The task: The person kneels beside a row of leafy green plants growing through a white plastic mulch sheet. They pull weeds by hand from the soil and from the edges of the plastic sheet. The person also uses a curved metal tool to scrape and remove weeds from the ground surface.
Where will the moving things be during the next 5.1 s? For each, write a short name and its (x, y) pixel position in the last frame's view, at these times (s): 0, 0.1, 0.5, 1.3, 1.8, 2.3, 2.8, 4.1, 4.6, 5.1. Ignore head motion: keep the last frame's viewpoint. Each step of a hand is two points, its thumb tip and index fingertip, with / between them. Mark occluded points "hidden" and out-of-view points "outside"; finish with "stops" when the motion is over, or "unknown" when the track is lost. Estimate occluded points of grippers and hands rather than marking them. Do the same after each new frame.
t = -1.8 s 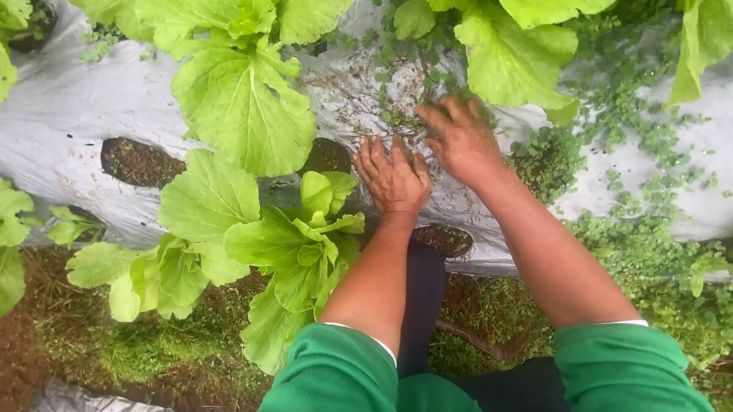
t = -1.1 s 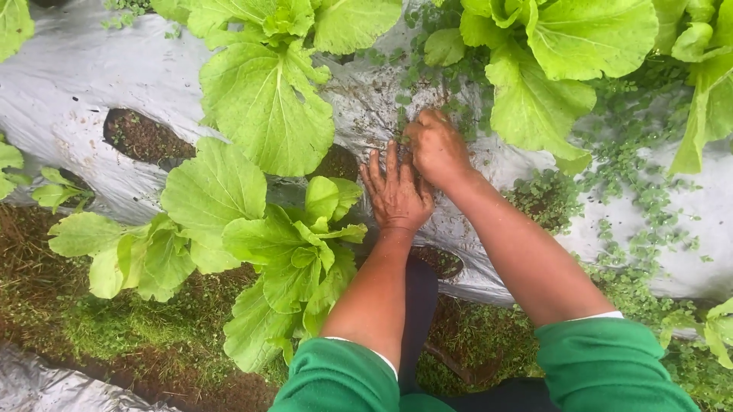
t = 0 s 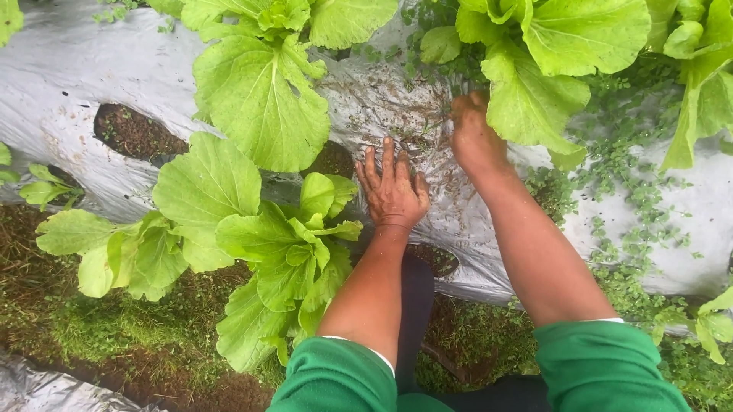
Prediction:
thin weed sprigs: (449, 114) (437, 125) (409, 124) (443, 142) (481, 236) hidden hidden hidden hidden hidden
dense round weed clump: (550, 192) (550, 192) (550, 192) (550, 192) (550, 192) (529, 191) (524, 187) (533, 198) (535, 208) (532, 208)
right hand: (454, 132)/(452, 120) (455, 127)/(442, 131) (415, 132)/(411, 135) (452, 129)/(446, 131) (494, 219)/(492, 215) (544, 206)/(539, 196) (514, 205)/(528, 187) (568, 220)/(546, 202) (559, 226)/(548, 223) (538, 241)/(537, 217)

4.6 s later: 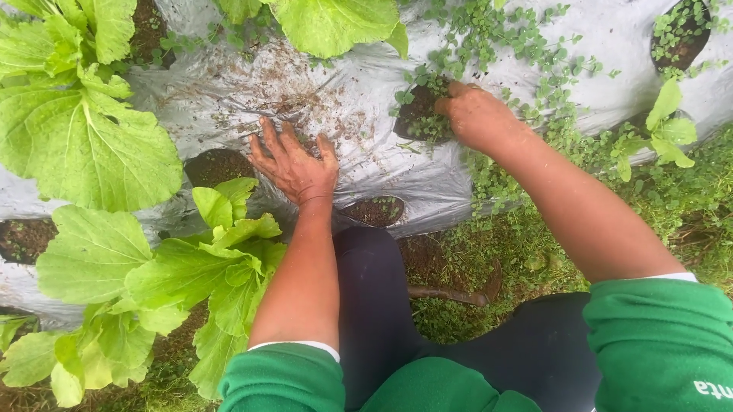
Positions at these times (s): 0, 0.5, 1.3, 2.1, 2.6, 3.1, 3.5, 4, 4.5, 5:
dense round weed clump: (428, 109) (428, 111) (426, 105) (412, 105) (419, 115) (597, 150) (520, 284) hidden hidden hidden
left hand: (318, 139)/(286, 126) (318, 138)/(286, 124) (317, 137)/(284, 124) (319, 137)/(288, 125) (319, 140)/(287, 126) (315, 139)/(286, 127) (312, 138)/(283, 123) (306, 131)/(272, 119) (304, 134)/(294, 132) (465, 156)/(473, 138)
right hand: (456, 114)/(448, 116) (447, 139)/(437, 116) (437, 130)/(431, 86) (421, 125)/(414, 107) (428, 139)/(423, 123) (579, 163)/(588, 147) (505, 268)/(507, 251) (497, 301)/(492, 299) (500, 312)/(494, 315) (539, 278)/(535, 280)

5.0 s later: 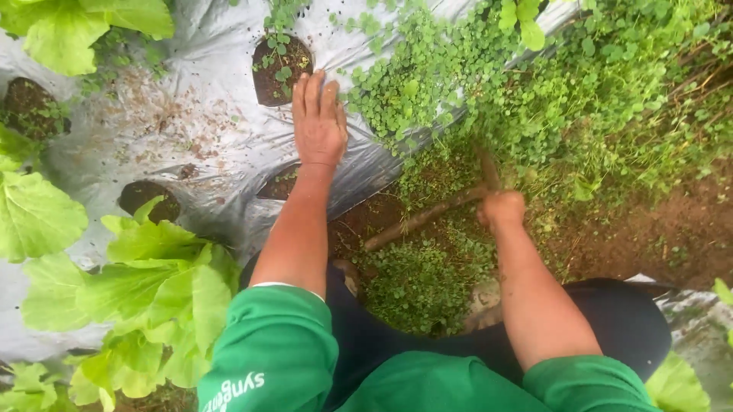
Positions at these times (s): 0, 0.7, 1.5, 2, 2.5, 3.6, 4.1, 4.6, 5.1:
clover-like weed clump: (395, 94) (395, 94) (395, 94) (382, 89) (373, 97) (422, 105) hidden hidden hidden
tangled weed strands: hidden hidden hidden hidden hidden (372, 89) (372, 89) (374, 90) (360, 110)
right hand: (486, 199)/(488, 202) (377, 107)/(403, 78) (377, 100)/(384, 77) (386, 94)/(379, 84) (376, 106)/(377, 120) (405, 125)/(410, 119) (409, 141)/(411, 125) (395, 79)/(393, 95) (370, 120)/(371, 97)

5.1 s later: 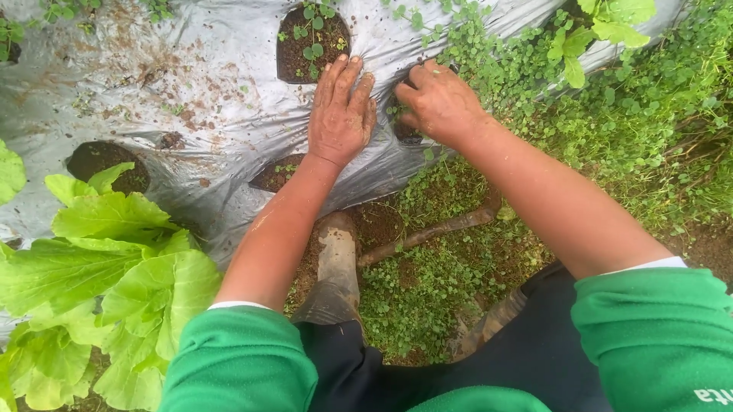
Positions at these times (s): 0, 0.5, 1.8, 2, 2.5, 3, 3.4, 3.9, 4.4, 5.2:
tangled weed strands: (409, 106) (478, 55) (487, 104) (500, 107) (470, 108) (466, 113) (509, 123) hidden hidden hidden
leafy weed tuft with roots: hidden hidden (495, 48) (495, 48) (495, 48) (495, 48) (495, 48) (495, 48) (496, 43) outside
left hand: (371, 98)/(372, 78) (377, 99)/(373, 76) (430, 100)/(432, 88) (431, 98)/(431, 89) (429, 96)/(427, 89) (431, 94)/(431, 89) (428, 97)/(434, 92) (438, 77)/(445, 65) (403, 71)/(441, 42) (403, 75)/(433, 48)
right hand: (401, 121)/(408, 97) (474, 57)/(485, 45) (491, 103)/(471, 98) (507, 114)/(486, 108) (413, 132)/(444, 118) (461, 123)/(469, 123) (507, 110)/(513, 112) (484, 94)/(510, 36) (483, 72)/(482, 73) outside

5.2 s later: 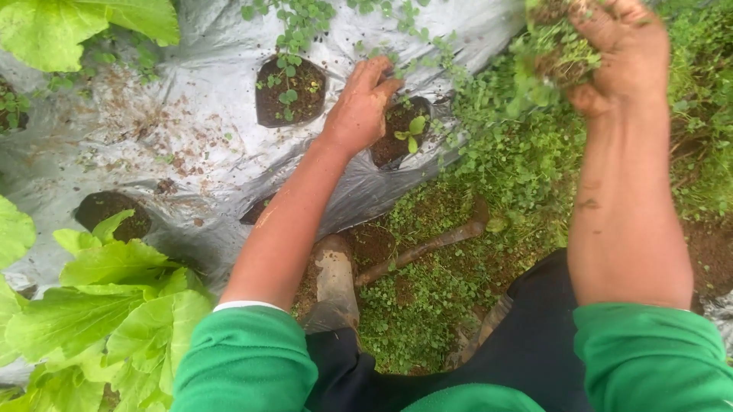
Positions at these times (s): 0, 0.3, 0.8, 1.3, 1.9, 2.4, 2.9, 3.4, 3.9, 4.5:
leafy weed tuft with roots: (558, 48) (456, 210) hidden hidden hidden hidden hidden hidden hidden hidden
trailing round-leaved weeds: (300, 23) (300, 23) (300, 23) (300, 23) (300, 23) (300, 23) (300, 23) outside outside outside
left hand: (375, 109)/(400, 84) (366, 113)/(405, 83) (373, 109)/(396, 80) (376, 91)/(395, 83) (392, 95)/(404, 84) (389, 85)/(391, 70) (374, 65)/(366, 45) (382, 71)/(376, 32) (376, 66)/(379, 38) (375, 70)/(374, 51)
right hand: (579, 14)/outside (461, 228)/(456, 235) (389, 119)/(411, 120) (397, 115)/(403, 121) (468, 274)/(468, 257) (425, 81)/(447, 32) (463, 44)/(463, 32) outside outside outside

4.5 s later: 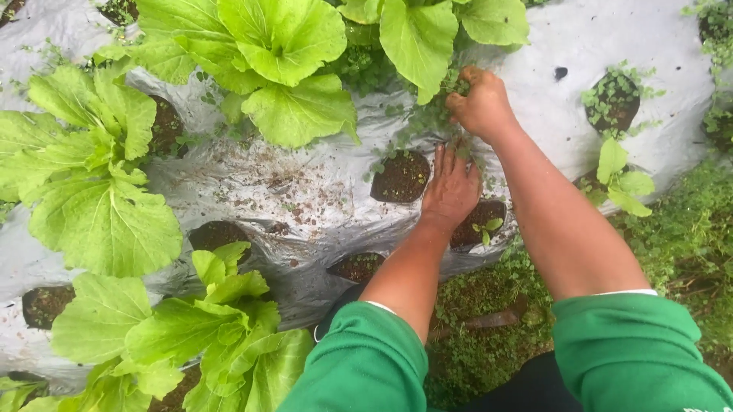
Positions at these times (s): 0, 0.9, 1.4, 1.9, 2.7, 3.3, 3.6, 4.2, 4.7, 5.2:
trailing round-leaved weeds: (441, 109) (425, 118) (420, 118) (452, 91) hidden hidden hidden hidden hidden hidden
small green weed tuft: hidden hidden hidden (552, 208) (552, 208) (552, 208) (552, 215) (557, 216) (567, 218) (544, 214)
left hand: (472, 177)/(472, 162) (379, 141)/(379, 118) (376, 142)/(382, 118) (374, 142)/(379, 113) (375, 136)/(377, 113) (464, 172)/(464, 157) (559, 181)/(562, 165) (555, 191)/(558, 161) (524, 223)/(561, 163) (519, 221)/(561, 164)
right hand: (448, 98)/(465, 72) (435, 108)/(444, 106) (438, 113)/(445, 101) (449, 97)/(467, 99) (463, 250)/(461, 246) (541, 225)/(574, 204) (558, 221)/(555, 207) (533, 236)/(556, 217) (566, 224)/(564, 224) (542, 227)/(544, 226)

